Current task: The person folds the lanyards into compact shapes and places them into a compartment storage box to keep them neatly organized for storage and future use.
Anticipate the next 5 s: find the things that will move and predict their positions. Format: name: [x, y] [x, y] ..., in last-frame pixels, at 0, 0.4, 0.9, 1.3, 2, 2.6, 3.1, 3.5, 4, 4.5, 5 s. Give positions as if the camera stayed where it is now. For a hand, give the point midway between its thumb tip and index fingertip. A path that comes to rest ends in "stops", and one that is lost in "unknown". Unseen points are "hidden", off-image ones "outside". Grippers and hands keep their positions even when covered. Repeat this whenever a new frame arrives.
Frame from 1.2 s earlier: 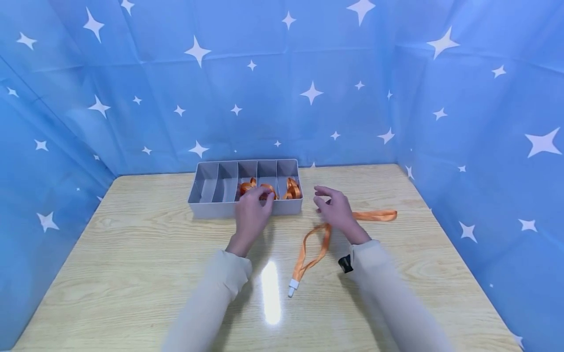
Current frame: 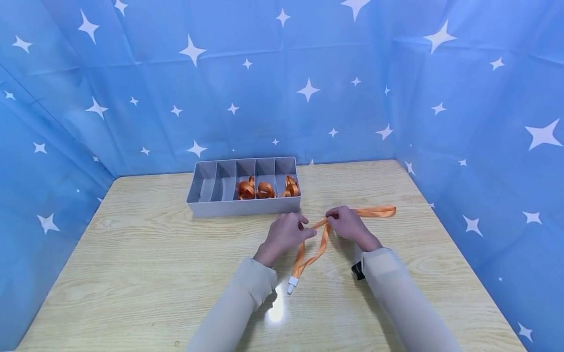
orange lanyard with white clip: [327, 221] [321, 219] [313, 213] [308, 210] [306, 206] [299, 207] [299, 208] [300, 206] [298, 206] stops
left hand: [319, 228] [318, 227] [314, 224] [316, 216] [314, 210] [311, 198] [311, 195] [309, 191] stops
right hand: [333, 217] [329, 213] [322, 211] [321, 207] [317, 200] [313, 199] [309, 202] [308, 203] [305, 206] [300, 208] [294, 215]

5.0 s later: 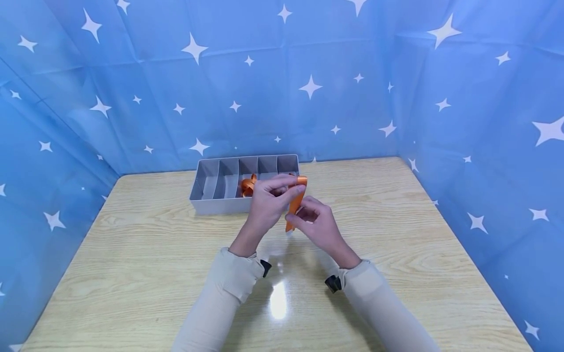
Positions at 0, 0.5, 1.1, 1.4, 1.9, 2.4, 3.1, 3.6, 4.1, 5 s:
left hand: [309, 186] [306, 181] [288, 173] [288, 177] [295, 194] [298, 199] [305, 211] [313, 215] [311, 214] [301, 207]
right hand: [296, 213] [297, 215] [295, 220] [299, 217] [302, 210] [305, 204] [310, 196] [311, 191] stops

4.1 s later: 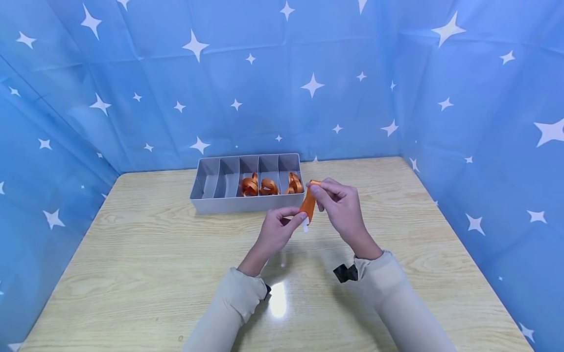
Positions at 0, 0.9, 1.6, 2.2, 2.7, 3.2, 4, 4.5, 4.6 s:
orange lanyard with white clip: [308, 203] [301, 197] [299, 198] [298, 196] [296, 197] [294, 195] [287, 190] stops
left hand: [313, 214] [303, 207] [302, 204] [301, 200] [302, 203] [298, 201] stops
right hand: [318, 190] [315, 189] [303, 210] [299, 216] [297, 217] [301, 212] [298, 210] [302, 205] [301, 206]

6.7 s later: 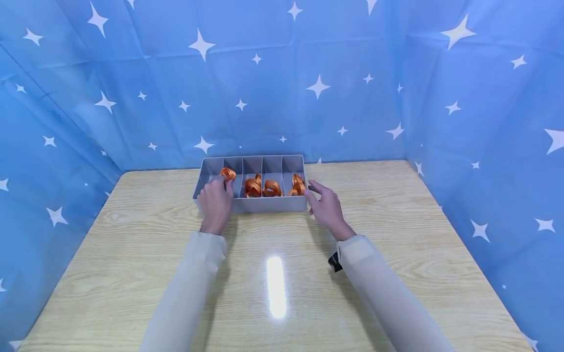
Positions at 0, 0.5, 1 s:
orange lanyard with white clip: [228, 175] [230, 180] [233, 186]

